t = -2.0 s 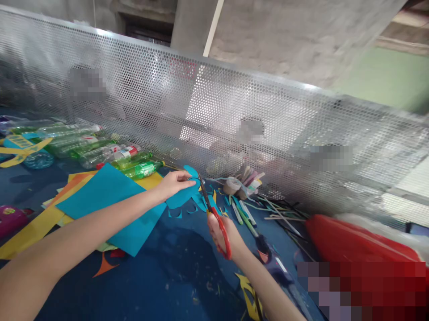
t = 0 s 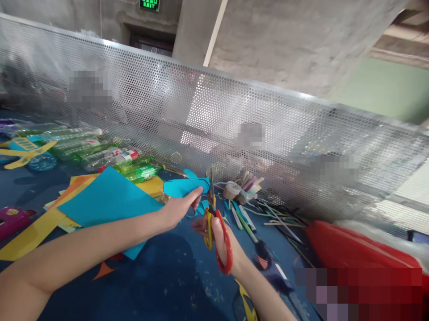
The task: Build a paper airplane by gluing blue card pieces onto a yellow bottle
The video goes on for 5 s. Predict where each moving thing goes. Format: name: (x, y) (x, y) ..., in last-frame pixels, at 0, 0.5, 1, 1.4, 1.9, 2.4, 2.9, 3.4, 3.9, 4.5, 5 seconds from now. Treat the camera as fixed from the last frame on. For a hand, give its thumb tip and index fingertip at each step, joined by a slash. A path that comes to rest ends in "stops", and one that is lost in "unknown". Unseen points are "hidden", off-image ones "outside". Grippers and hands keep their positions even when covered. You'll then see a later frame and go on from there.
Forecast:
small rounded blue card piece: (184, 187) (185, 188) (183, 184) (183, 179) (183, 179) (183, 176) (184, 173) (186, 172) (186, 171) (190, 175) (191, 177)
left hand: (200, 187)/(197, 204) (200, 189)/(195, 206) (199, 186)/(194, 202) (198, 184)/(192, 200) (198, 184)/(192, 199) (196, 180)/(189, 195) (195, 179)/(191, 189) (193, 178)/(190, 186) (192, 178)/(189, 187) (197, 183)/(193, 191) (198, 185)/(195, 192)
right hand: (210, 215)/(199, 227) (212, 213)/(202, 231) (212, 213)/(210, 233) (210, 214)/(211, 235) (210, 214)/(210, 234) (209, 214)/(212, 235) (208, 215)/(211, 235) (207, 215)/(210, 235) (206, 216)/(209, 236) (207, 217)/(207, 239) (209, 215)/(209, 235)

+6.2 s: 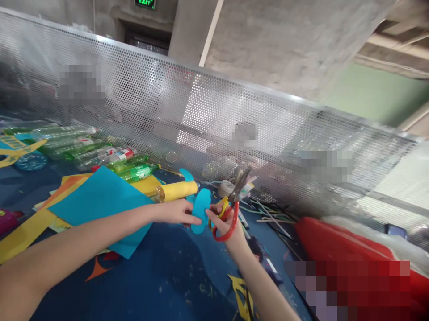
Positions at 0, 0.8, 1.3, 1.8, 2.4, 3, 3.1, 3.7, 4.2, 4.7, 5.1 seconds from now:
red and yellow scissors: (230, 202) (228, 206) (231, 205) (220, 210) (205, 215) (205, 215) (205, 215) (205, 216) (216, 209) (219, 213) (222, 210)
small rounded blue card piece: (200, 210) (191, 221) (197, 201) (191, 189) (190, 189) (189, 189) (190, 189) (190, 190) (192, 195) (195, 202) (197, 202)
left hand: (203, 223)/(194, 226) (195, 219)/(196, 219) (195, 185)/(199, 191) (198, 192)/(198, 191) (198, 191)/(197, 190) (198, 192)/(198, 191) (198, 192)/(198, 191) (198, 192)/(199, 189) (199, 203)/(201, 195) (203, 211)/(203, 209) (201, 201)/(204, 208)

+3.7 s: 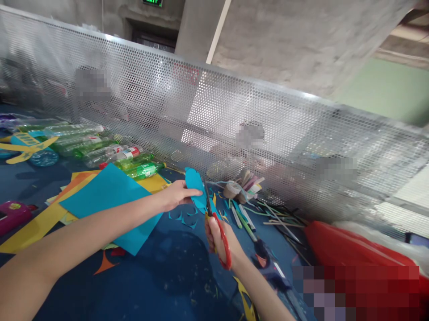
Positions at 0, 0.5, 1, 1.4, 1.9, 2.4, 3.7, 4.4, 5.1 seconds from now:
red and yellow scissors: (211, 216) (223, 209) (225, 214) (229, 210) (216, 213) (214, 213) (211, 215) stops
small rounded blue card piece: (196, 189) (198, 195) (201, 202) (203, 201) (200, 199) (198, 194) (195, 186) stops
left hand: (205, 192)/(205, 189) (206, 203)/(207, 194) (209, 211)/(209, 209) (207, 201)/(210, 208) (206, 195)/(207, 196) (204, 189)/(204, 189) (200, 184)/(200, 180) stops
right hand: (207, 217)/(209, 234) (208, 213)/(217, 220) (205, 219)/(214, 215) (212, 213)/(219, 217) (212, 210)/(210, 233) (209, 211)/(207, 232) (206, 215)/(207, 233) (208, 213)/(208, 232) (206, 215)/(211, 235)

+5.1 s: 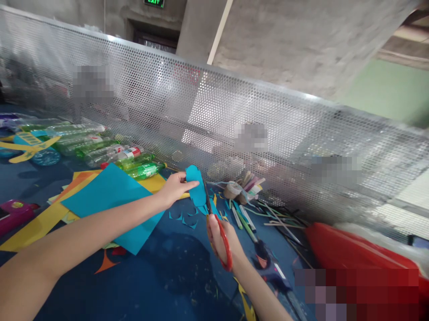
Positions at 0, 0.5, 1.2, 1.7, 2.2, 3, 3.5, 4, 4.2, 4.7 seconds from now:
red and yellow scissors: (212, 216) (211, 215) (214, 215) (214, 215) (215, 216) (216, 215) (216, 215) (225, 210) (228, 209) (244, 208)
small rounded blue card piece: (196, 185) (196, 185) (199, 191) (201, 196) (202, 197) (202, 196) (203, 196) (203, 196) (203, 199) (207, 221)
left hand: (200, 183)/(200, 181) (200, 181)/(201, 181) (203, 185)/(202, 189) (205, 189)/(205, 193) (205, 191)/(205, 194) (207, 190)/(207, 193) (206, 190)/(206, 193) (205, 191)/(206, 194) (204, 195)/(204, 191) (203, 216)/(203, 213)
right hand: (207, 215)/(212, 236) (206, 215)/(212, 236) (211, 212)/(205, 234) (211, 211)/(207, 233) (212, 212)/(208, 236) (210, 214)/(211, 236) (209, 215)/(213, 237) (209, 211)/(216, 222) (208, 215)/(218, 219) (223, 205)/(224, 209)

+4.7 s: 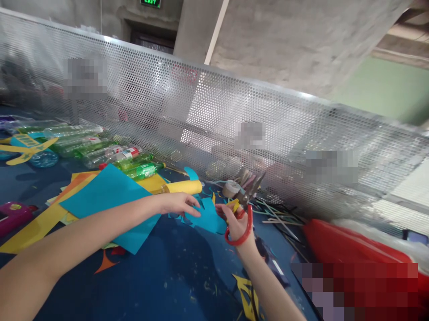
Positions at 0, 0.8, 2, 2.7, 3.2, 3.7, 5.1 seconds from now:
red and yellow scissors: (241, 206) (212, 212) (212, 212) (212, 212) (213, 212) hidden (212, 212)
small rounded blue card piece: (206, 219) (197, 181) (201, 183) (201, 183) (200, 183) (198, 186) (200, 191)
left hand: (201, 215)/(201, 211) (200, 186)/(200, 182) (203, 189)/(201, 185) (203, 189)/(201, 185) (203, 189)/(202, 184) (200, 179)/(201, 186) (201, 186)/(200, 194)
right hand: (221, 204)/(222, 208) (212, 208)/(205, 227) (210, 211)/(205, 233) (210, 211)/(207, 229) (210, 212)/(209, 231) unknown

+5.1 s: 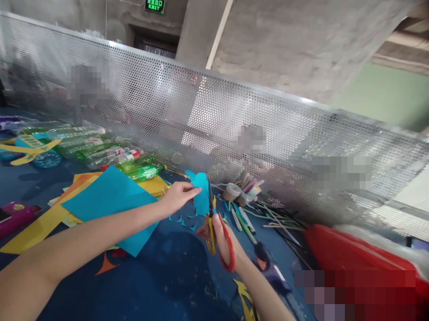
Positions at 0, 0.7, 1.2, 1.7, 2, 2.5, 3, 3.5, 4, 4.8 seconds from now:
red and yellow scissors: (214, 215) (217, 217) (217, 217) (217, 217) (217, 217) (217, 216) (224, 222) (229, 224) stops
small rounded blue card piece: (202, 193) (205, 198) (205, 198) (205, 198) (205, 198) (204, 198) (202, 207) (198, 219) (204, 215) (204, 220)
left hand: (202, 189)/(201, 196) (205, 193)/(197, 205) (206, 193)/(202, 205) (206, 193)/(202, 204) (206, 194)/(204, 204) (206, 193)/(204, 203) (205, 205)/(195, 211) (201, 214)/(194, 222) (204, 227)/(203, 228) (202, 223)/(196, 229)
right hand: (212, 212)/(206, 233) (214, 212)/(207, 232) (213, 213)/(209, 235) (211, 215)/(211, 236) (210, 215)/(212, 235) (210, 214)/(212, 233) (225, 224)/(229, 231) (199, 226)/(199, 226) (205, 219)/(208, 226) (205, 219)/(209, 223)

